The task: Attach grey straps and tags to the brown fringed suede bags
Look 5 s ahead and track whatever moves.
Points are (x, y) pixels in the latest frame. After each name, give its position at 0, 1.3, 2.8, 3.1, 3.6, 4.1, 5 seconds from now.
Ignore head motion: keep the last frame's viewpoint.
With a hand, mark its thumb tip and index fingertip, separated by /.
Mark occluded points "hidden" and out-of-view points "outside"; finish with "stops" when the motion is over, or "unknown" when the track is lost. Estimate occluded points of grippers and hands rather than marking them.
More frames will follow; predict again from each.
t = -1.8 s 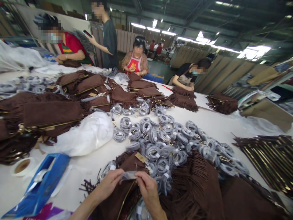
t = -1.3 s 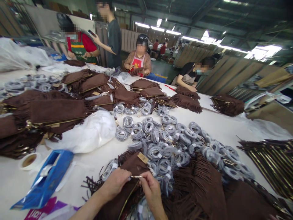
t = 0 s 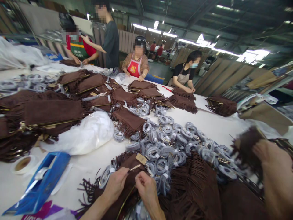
brown fringed suede bag: (125, 186) (127, 184) (129, 182) (128, 182) (128, 180) (123, 191) (124, 183)
short grey strap with clasp: (129, 170) (134, 180) (117, 175) (117, 174) (116, 174) (127, 180) hidden
left hand: (127, 173)/(132, 175) (136, 171)/(134, 181) (141, 185)/(138, 198) (142, 185)/(139, 197) (133, 184)/(136, 183) (110, 184)/(117, 180) (123, 192)/(126, 197)
right hand: (137, 178)/(136, 184) (143, 178)/(140, 180) (145, 186)/(144, 188) (144, 186)/(143, 188) (143, 188)/(142, 190) (152, 200)/(145, 196) (140, 197)/(138, 190)

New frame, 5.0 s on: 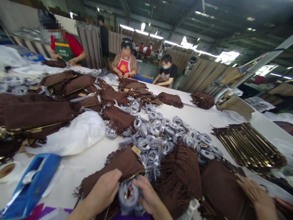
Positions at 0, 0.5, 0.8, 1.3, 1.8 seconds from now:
brown fringed suede bag: (117, 172) (113, 174) (105, 180) (98, 179) (97, 172)
coiled grey strap: (129, 195) (119, 181) (114, 173) (110, 171) hidden
left hand: (116, 180)/(119, 184) (118, 180)/(121, 178) (108, 168)/(110, 165) (103, 163)/(103, 163) (81, 196)/(85, 193)

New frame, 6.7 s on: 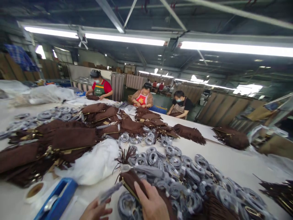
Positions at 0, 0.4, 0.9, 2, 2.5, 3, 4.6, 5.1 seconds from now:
brown fringed suede bag: (146, 193) outside outside (129, 213) (131, 213) (127, 203) (127, 204) (132, 202)
right hand: (148, 201)/(135, 183) outside/(128, 213) outside unknown

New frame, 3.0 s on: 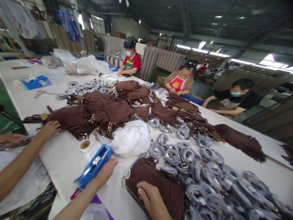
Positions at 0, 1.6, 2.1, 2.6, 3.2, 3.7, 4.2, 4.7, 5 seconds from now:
brown fringed suede bag: (156, 186) (162, 194) (166, 193) (175, 200) (180, 211) (169, 199) (164, 197) (162, 197) (162, 196)
left hand: (117, 162)/(119, 166) outside (146, 201)/(156, 199) (154, 196)/(151, 201) (159, 191)/(153, 194) (151, 194)/(148, 192) (148, 184)/(146, 188) (148, 187)/(145, 191) (147, 185)/(145, 191)

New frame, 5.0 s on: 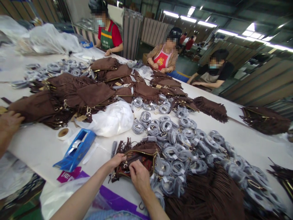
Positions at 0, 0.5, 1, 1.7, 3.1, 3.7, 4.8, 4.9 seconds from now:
coiled grey strap: hidden hidden hidden hidden (130, 149) (89, 166) stops
short grey strap with clasp: hidden hidden hidden hidden (129, 148) (123, 145) (120, 169) (121, 169)
left hand: (129, 156)/(128, 160) (129, 157)/(128, 161) (129, 157)/(129, 161) (129, 157)/(129, 160) (108, 151)/(115, 146) (114, 149)/(118, 150) (109, 168)/(118, 161) (109, 169)/(119, 161)
right hand: (131, 168)/(128, 171) (128, 173)/(125, 176) (136, 174)/(134, 178) (126, 170)/(125, 169) (128, 172)/(127, 174) (131, 169)/(129, 174) (130, 167)/(131, 171) (129, 168)/(130, 172)

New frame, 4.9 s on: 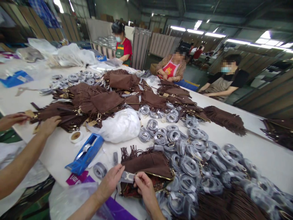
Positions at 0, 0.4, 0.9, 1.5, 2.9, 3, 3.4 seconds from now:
short grey strap with clasp: (127, 177) (131, 181) (131, 179) (132, 169) (138, 178) (138, 180) (139, 181)
left hand: (116, 176)/(125, 169) (130, 181)/(133, 178) (125, 182)/(133, 176) (126, 174)/(131, 168) (139, 181)/(137, 187) (140, 183)/(137, 189) (140, 186)/(135, 190)
right hand: (135, 176)/(136, 181) (136, 177)/(136, 181) (138, 174)/(138, 179) (133, 176)/(134, 181) (154, 173)/(149, 169) (151, 174)/(146, 170) (144, 176)/(141, 174)

